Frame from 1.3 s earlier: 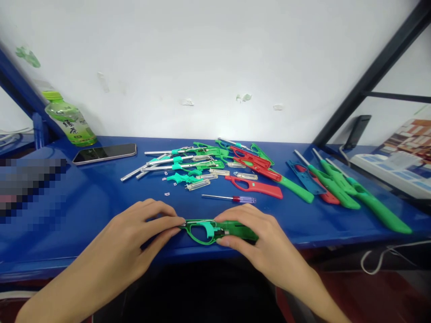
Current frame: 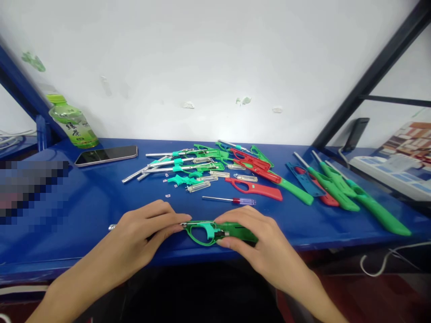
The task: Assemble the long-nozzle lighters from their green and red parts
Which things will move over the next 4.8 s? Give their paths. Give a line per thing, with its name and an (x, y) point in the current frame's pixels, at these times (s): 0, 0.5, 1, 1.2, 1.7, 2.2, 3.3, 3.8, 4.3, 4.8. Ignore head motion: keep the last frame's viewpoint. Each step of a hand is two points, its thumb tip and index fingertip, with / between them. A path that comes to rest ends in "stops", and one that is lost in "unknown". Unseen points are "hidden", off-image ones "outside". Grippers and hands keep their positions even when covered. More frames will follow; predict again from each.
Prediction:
clear lighter fuel tank: (199, 187) (199, 187) (199, 187) (199, 187) (195, 186) (199, 161) (226, 169) (211, 178) stops
tiny ring-shaped valve piece: (168, 196) (168, 196) (168, 196) (168, 196) (168, 196) hidden hidden (184, 166) (193, 173) (196, 177)
left hand: (177, 224)/(191, 225) (176, 224)/(190, 225) (174, 201)/(180, 199) (164, 191)/(167, 190) (166, 190)/(165, 193) (168, 193)/(166, 199) (170, 185)/(169, 193) (186, 163)/(185, 167) (195, 171)/(195, 178) (197, 176)/(195, 183)
right hand: (218, 239)/(214, 227) (221, 234)/(215, 219) (229, 225)/(222, 218) (233, 220)/(226, 217) (197, 189)/(194, 186) (214, 165)/(202, 167) (225, 160)/(221, 164) (202, 189)/(207, 187) (199, 189)/(201, 191) (204, 185)/(200, 185)

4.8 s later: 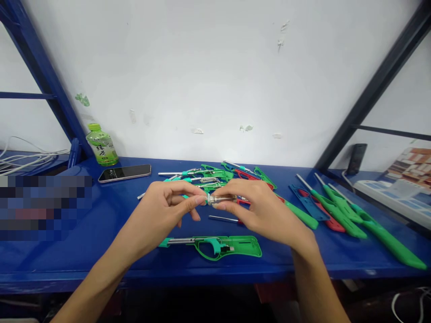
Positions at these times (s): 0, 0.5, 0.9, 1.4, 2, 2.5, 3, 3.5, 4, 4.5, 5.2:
green long-nozzle lighter body: (198, 241) (198, 241) (198, 241) (198, 241) (198, 241) (198, 241) (198, 241) (198, 241) (213, 245) stops
clear lighter fuel tank: (220, 199) (222, 200) (221, 199) (220, 201) (221, 201) (218, 206) (213, 210) (251, 181) (240, 237) (234, 250) (234, 242)
tiny ring-shaped valve piece: (207, 197) (207, 199) (207, 198) (204, 198) (205, 196) (199, 199) (194, 204) hidden hidden hidden hidden
left hand: (208, 196)/(206, 202) (211, 197)/(206, 211) (217, 206)/(200, 216) (215, 196)/(196, 216) (213, 192)/(197, 211) (210, 186)/(188, 210) (208, 188)/(183, 212) (210, 194)/(201, 219) (210, 238)/(216, 243) (207, 237)/(215, 244) (215, 232)/(220, 236)
right hand: (213, 204)/(210, 204) (214, 202)/(214, 203) (214, 204)/(214, 202) (213, 207)/(214, 205) (212, 206)/(212, 205) (206, 211)/(213, 215) (201, 213)/(220, 225) (237, 192)/(237, 190) (233, 239)/(226, 237) (229, 231)/(230, 240) (226, 234)/(223, 233)

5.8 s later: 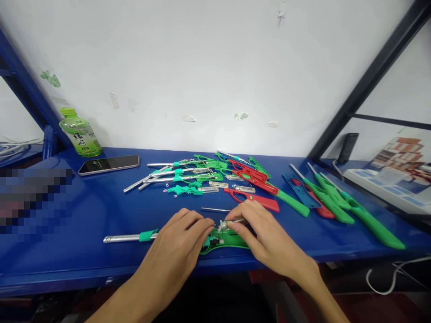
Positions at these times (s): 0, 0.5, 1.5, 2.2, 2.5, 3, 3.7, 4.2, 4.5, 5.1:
clear lighter fuel tank: (231, 223) (230, 224) (226, 226) (226, 227) (226, 227) (229, 227) (228, 227) (232, 232) (232, 235) (231, 236)
left hand: (209, 225)/(215, 228) (209, 228)/(217, 230) (207, 229)/(215, 232) (210, 227)/(216, 232) (210, 228)/(216, 233) (209, 227)/(216, 229) (210, 228)/(216, 233) (215, 243)/(221, 228) (215, 243)/(220, 238) (215, 242)/(221, 241)
right hand: (231, 221)/(229, 225) (228, 223)/(227, 228) (225, 231)/(224, 229) (226, 232)/(225, 230) (226, 234)/(224, 232) (226, 231)/(224, 228) (226, 233)/(221, 226) (227, 229)/(222, 228) (227, 235)/(218, 231) (228, 240)/(217, 232)

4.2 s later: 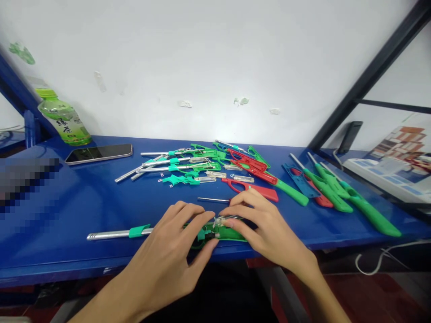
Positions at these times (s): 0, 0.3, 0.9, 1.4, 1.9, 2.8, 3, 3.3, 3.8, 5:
left hand: (211, 233)/(218, 219) (212, 233)/(217, 229) (212, 233)/(218, 231) (212, 234)/(215, 233) (212, 235)/(216, 233) (199, 233)/(205, 217) (189, 231)/(197, 224) (195, 234)/(206, 227) (204, 238)/(217, 230) (205, 236)/(217, 232)
right hand: (224, 219)/(219, 218) (224, 225)/(215, 221) (225, 230)/(214, 222) (225, 230)/(215, 222) (225, 230)/(215, 222) (222, 237)/(215, 216) (224, 242)/(217, 226) (225, 243)/(217, 230) (229, 231)/(217, 231) (228, 229)/(215, 226)

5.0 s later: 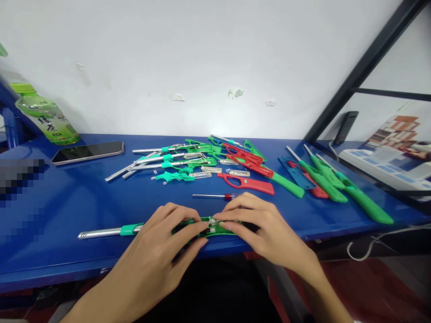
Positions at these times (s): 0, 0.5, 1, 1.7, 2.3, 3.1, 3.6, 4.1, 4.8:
green long-nozzle lighter body: (199, 230) (193, 228) (180, 226) (178, 226) (176, 227) (174, 227) (172, 227) (165, 227) (170, 227)
green lighter cover shell: (279, 179) (279, 179) (279, 179) (279, 179) (279, 180) (294, 174) (291, 183) (208, 225) (206, 228)
left hand: (200, 233)/(212, 228) (194, 230)/(206, 212) (169, 225)/(176, 222) (168, 219)/(179, 214) (167, 216)/(178, 212) (166, 217)/(176, 212) (164, 216)/(174, 206) (164, 230)/(172, 205) (162, 227)/(176, 223)
right hand: (223, 224)/(210, 222) (223, 227)/(214, 219) (221, 232)/(215, 223) (217, 187)/(213, 185) (280, 177)/(283, 177) (304, 174)/(303, 176) (303, 179)/(286, 209) (222, 228)/(211, 209) (216, 232)/(207, 215)

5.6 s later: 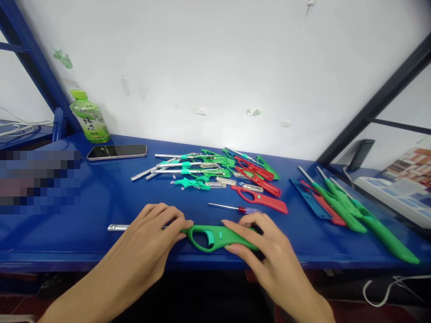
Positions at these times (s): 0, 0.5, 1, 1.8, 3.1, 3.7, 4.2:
green long-nozzle lighter body: (190, 232) (198, 226) (200, 228) (197, 232) (194, 226) (198, 240) (193, 236)
green lighter cover shell: (224, 237) (228, 233) (229, 235) (226, 236) (226, 235) (230, 244) (233, 240)
left hand: (180, 226)/(193, 230) (172, 228)/(197, 212) (178, 233)/(200, 219) (190, 237)/(204, 214) unknown
right hand: (231, 242)/(222, 224) (237, 238)/(235, 225) (242, 238)/(240, 232) (233, 238)/(229, 230) (242, 239)/(232, 229) (239, 248)/(230, 239) (235, 248)/(231, 231)

